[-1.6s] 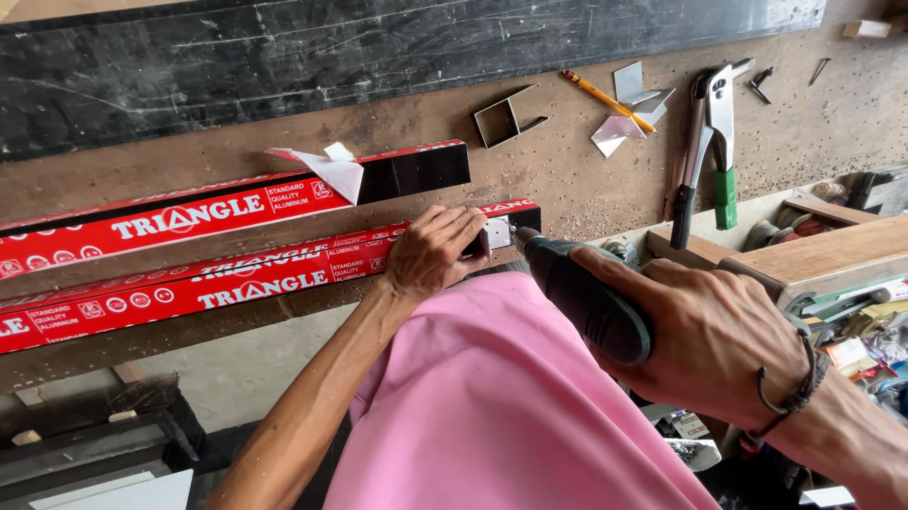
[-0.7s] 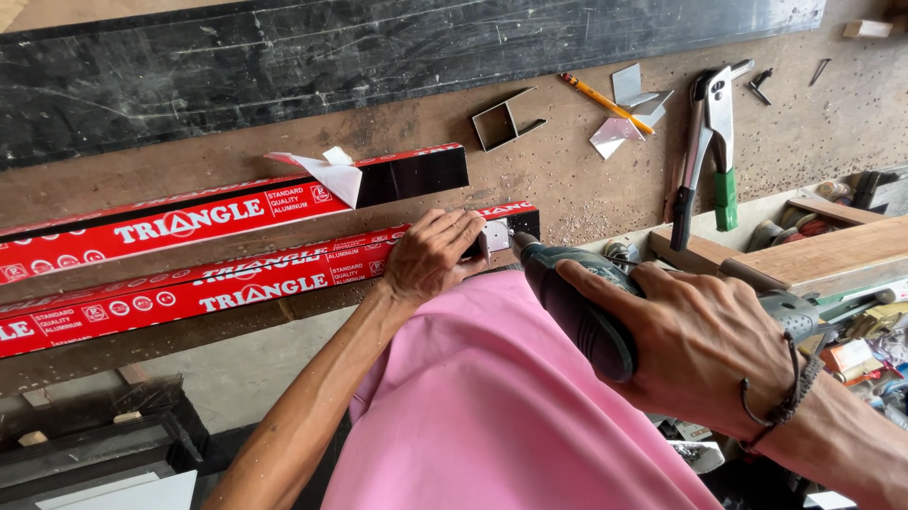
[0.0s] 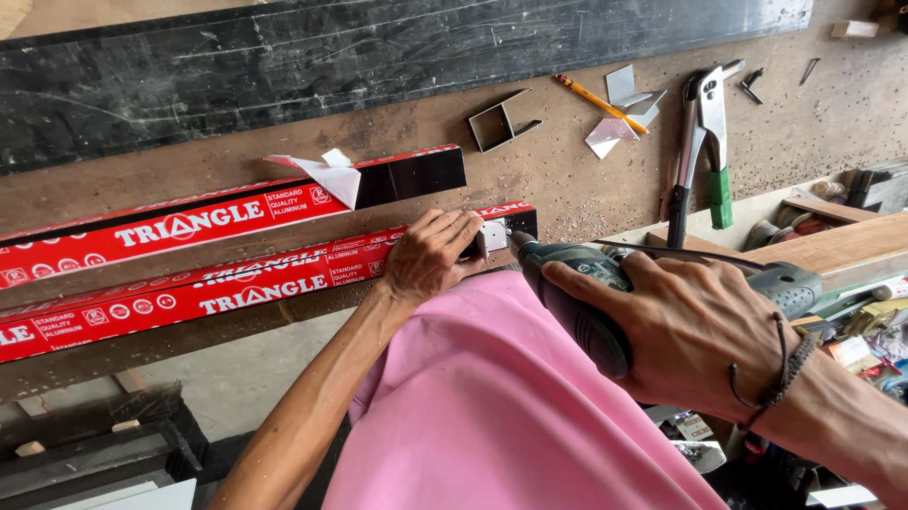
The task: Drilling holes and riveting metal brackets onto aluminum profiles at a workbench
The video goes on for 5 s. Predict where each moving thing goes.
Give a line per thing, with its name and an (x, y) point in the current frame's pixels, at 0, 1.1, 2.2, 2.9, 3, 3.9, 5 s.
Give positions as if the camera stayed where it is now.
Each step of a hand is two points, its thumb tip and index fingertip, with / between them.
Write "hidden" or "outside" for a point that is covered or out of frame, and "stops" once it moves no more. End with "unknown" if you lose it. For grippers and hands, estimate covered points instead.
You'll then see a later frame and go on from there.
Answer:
dark teal electric drill: (589, 295) (595, 300) (587, 298) (580, 299) (577, 294) (884, 155) (872, 156)
square aluminum tube offcut with two prongs: (495, 126) (495, 126) (495, 126) (495, 126) (495, 126) (495, 126) (489, 239)
left hand: (485, 254)/(480, 219) (488, 254)/(479, 221) (489, 256)/(482, 225) (493, 255)/(483, 224) (492, 255)/(483, 225) (503, 279)/(478, 217) (476, 265)/(491, 223)
right hand: (585, 343)/(549, 262) (598, 335)/(540, 286) (579, 316)/(533, 262) (589, 322)/(551, 250) (586, 323)/(547, 248) (788, 170)/(871, 131) (664, 233)/(730, 190)

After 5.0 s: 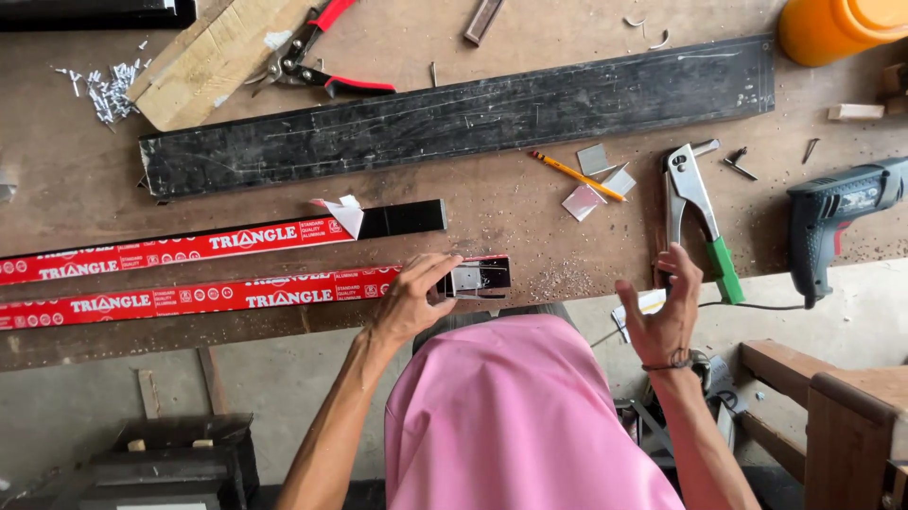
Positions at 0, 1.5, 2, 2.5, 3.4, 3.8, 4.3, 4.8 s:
left hand: (453, 299)/(462, 260) (473, 291)/(471, 258) (460, 287)/(460, 246) (453, 271)/(462, 242) (475, 288)/(464, 244) (480, 289)/(472, 256) (474, 288)/(466, 254) (457, 276)/(461, 246)
right hand: (620, 282)/(681, 243) (525, 304)/(533, 279) (446, 282)/(464, 295) (449, 286)/(460, 294) (525, 311)/(535, 298) (508, 311)/(520, 281) (464, 292)/(467, 294) (471, 276)/(477, 298)

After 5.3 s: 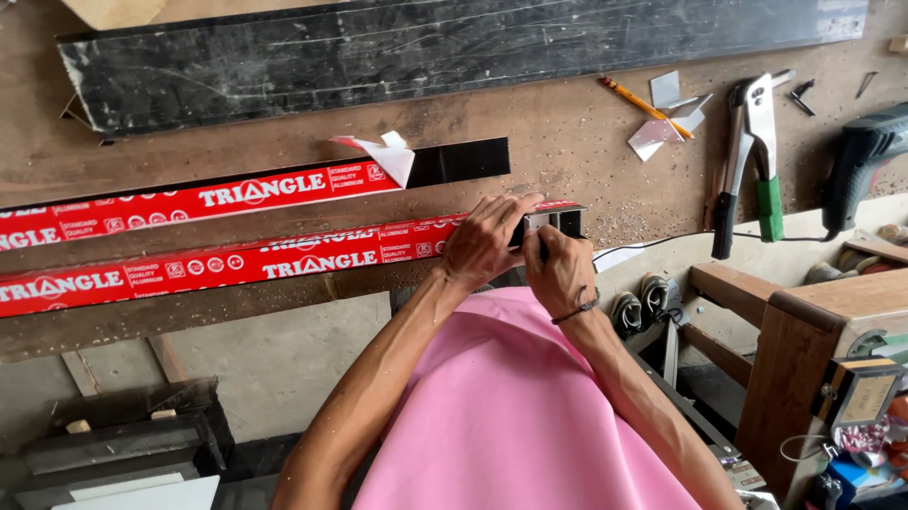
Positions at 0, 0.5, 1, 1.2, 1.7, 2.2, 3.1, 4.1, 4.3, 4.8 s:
dark teal electric drill: (865, 153) (865, 153) (865, 153) (865, 153) (865, 153) (865, 153) (865, 153) outside outside (861, 363)
square aluminum tube offcut with two prongs: (539, 224) (528, 237) (524, 245) (524, 246) (525, 245) (517, 250) (522, 250) (508, 232) (508, 233) (547, 133)
left hand: (529, 234)/(544, 193) (540, 247)/(541, 210) (542, 247)/(548, 205) (540, 244)/(542, 207) (542, 247)/(538, 211) (533, 230)/(549, 207) (552, 237)/(541, 204) (545, 256)/(540, 220) (553, 262)/(540, 220) (585, 178)/(572, 128)
right hand: (531, 232)/(538, 258) (577, 254)/(613, 193) (558, 246)/(570, 206) (559, 246)/(569, 204) (514, 254)/(529, 262) (513, 254)/(524, 270) (510, 277)/(538, 287) (821, 145)/outside (862, 153)/outside (807, 405)/(858, 340)

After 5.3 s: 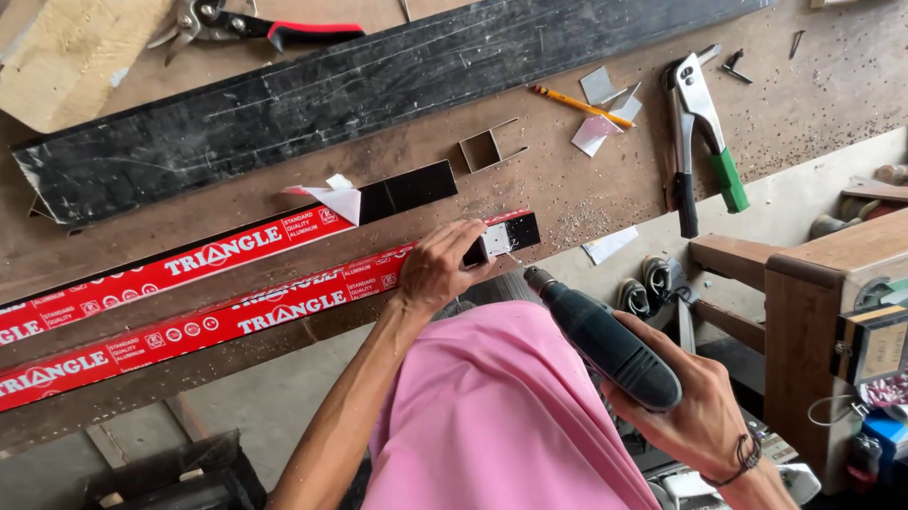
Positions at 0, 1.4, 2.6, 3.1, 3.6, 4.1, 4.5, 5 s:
dark teal electric drill: (607, 340) (533, 253) (530, 241) (524, 249) (501, 269) (489, 268) (483, 269) (479, 269)
right hand: (612, 390)/(619, 316) (583, 364)/(587, 275) (600, 350)/(551, 285) (600, 353)/(549, 273) (563, 384)/(527, 287) (556, 369)/(527, 279) (547, 360)/(523, 276) (548, 352)/(522, 272)

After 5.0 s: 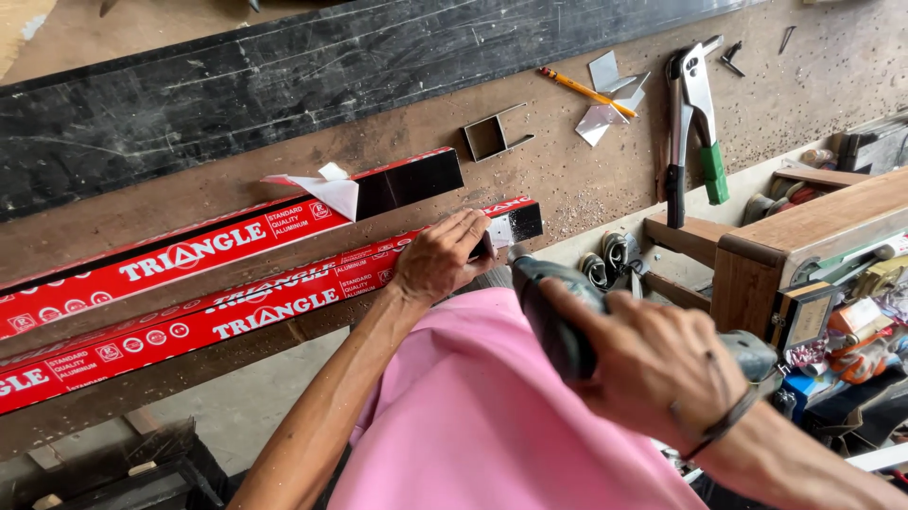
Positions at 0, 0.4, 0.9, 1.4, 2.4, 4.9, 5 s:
dark teal electric drill: (565, 312) (580, 299) (567, 300) (562, 291) (876, 281) (830, 113) (830, 113)
hand rivet gun with green and black grips: (691, 120) (691, 120) (691, 120) (691, 120) (691, 120) (657, 314) (624, 304)
right hand: (575, 362)/(546, 279) (587, 345)/(567, 260) (587, 343)/(556, 260) (581, 340)/(557, 257) (823, 338)/(878, 275) (651, 328)/(604, 304) (628, 314)/(578, 303)

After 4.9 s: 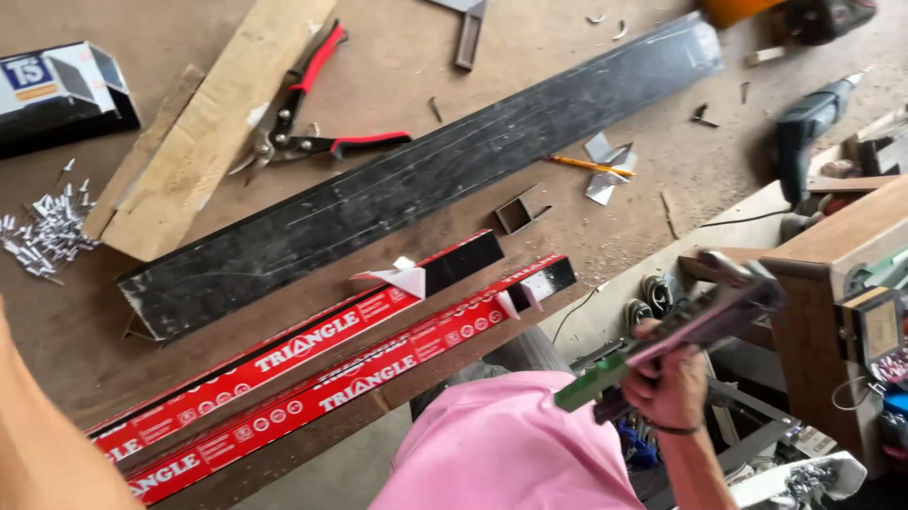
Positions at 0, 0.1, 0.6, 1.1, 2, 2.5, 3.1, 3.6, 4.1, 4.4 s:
hand rivet gun with green and black grips: (688, 333) (659, 331) (648, 321) (691, 320) (638, 334) (619, 344) (619, 341) (608, 335) (600, 334) (598, 333)
small silver blind rivet: hidden hidden (676, 291) (760, 296) (572, 291) (558, 300) (558, 300) (549, 295) hidden hidden
right hand: (686, 346)/(639, 334) (663, 338)/(616, 337) (667, 339)/(619, 354) (710, 336)/(654, 344) (638, 363)/(656, 366) (611, 367)/(640, 374) (615, 370)/(644, 373) (611, 369)/(628, 364) (602, 367)/(613, 350) (593, 359)/(614, 345)

